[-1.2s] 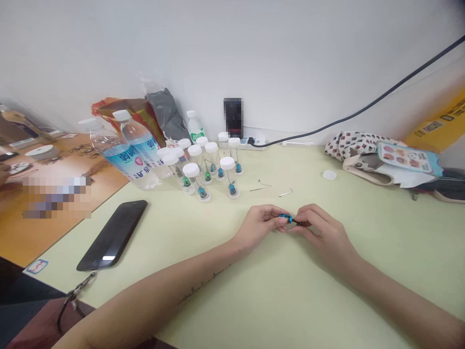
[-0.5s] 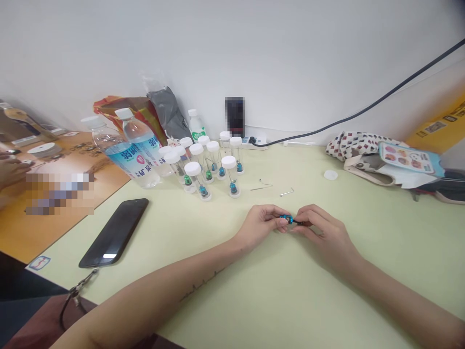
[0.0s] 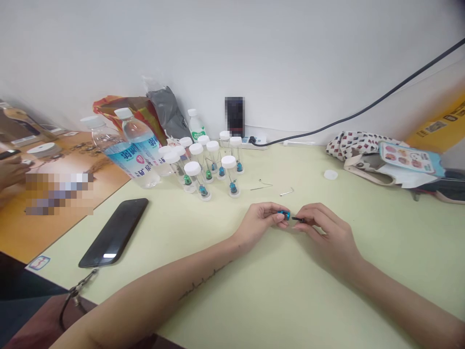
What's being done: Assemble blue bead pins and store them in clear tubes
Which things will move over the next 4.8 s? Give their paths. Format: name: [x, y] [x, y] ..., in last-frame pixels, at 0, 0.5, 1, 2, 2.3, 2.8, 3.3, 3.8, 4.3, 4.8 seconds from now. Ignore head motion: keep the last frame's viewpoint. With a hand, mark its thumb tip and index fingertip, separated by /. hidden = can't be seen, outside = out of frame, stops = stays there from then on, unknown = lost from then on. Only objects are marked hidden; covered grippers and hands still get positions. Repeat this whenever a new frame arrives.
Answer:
black thumb screw: [298, 219] [301, 219] [300, 225] [297, 224] [294, 235] [298, 220] stops
left hand: [287, 215]/[291, 213] [286, 213]/[291, 211] [282, 210]/[286, 204] [286, 214]/[293, 212] [284, 211]/[291, 211] [288, 218]/[292, 213] [290, 221]/[293, 214] [291, 223]/[294, 215] stops
right hand: [301, 223]/[297, 222] [307, 222]/[291, 211] [301, 214]/[293, 217] [302, 229]/[290, 212] [298, 240]/[289, 221] [304, 226]/[299, 220] [303, 226]/[298, 223] stops

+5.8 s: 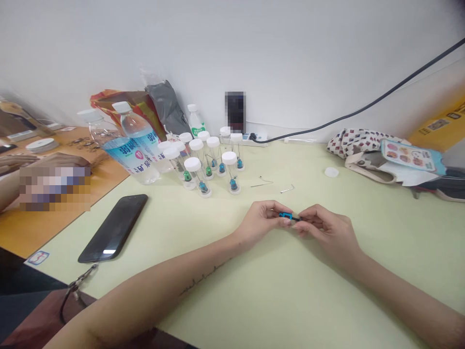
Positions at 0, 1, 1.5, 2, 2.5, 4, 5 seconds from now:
black thumb screw: [296, 219] [296, 220] [298, 222] [293, 212] [292, 211] [293, 214] [294, 215]
left hand: [294, 222]/[294, 215] [294, 224]/[294, 216] [294, 224]/[295, 216] [288, 213]/[289, 206] stops
right hand: [300, 224]/[303, 224] [299, 220]/[300, 221] [300, 215]/[296, 215] [309, 212]/[298, 207] [313, 215]/[297, 210] [307, 217]/[296, 218] [297, 220]/[298, 223]

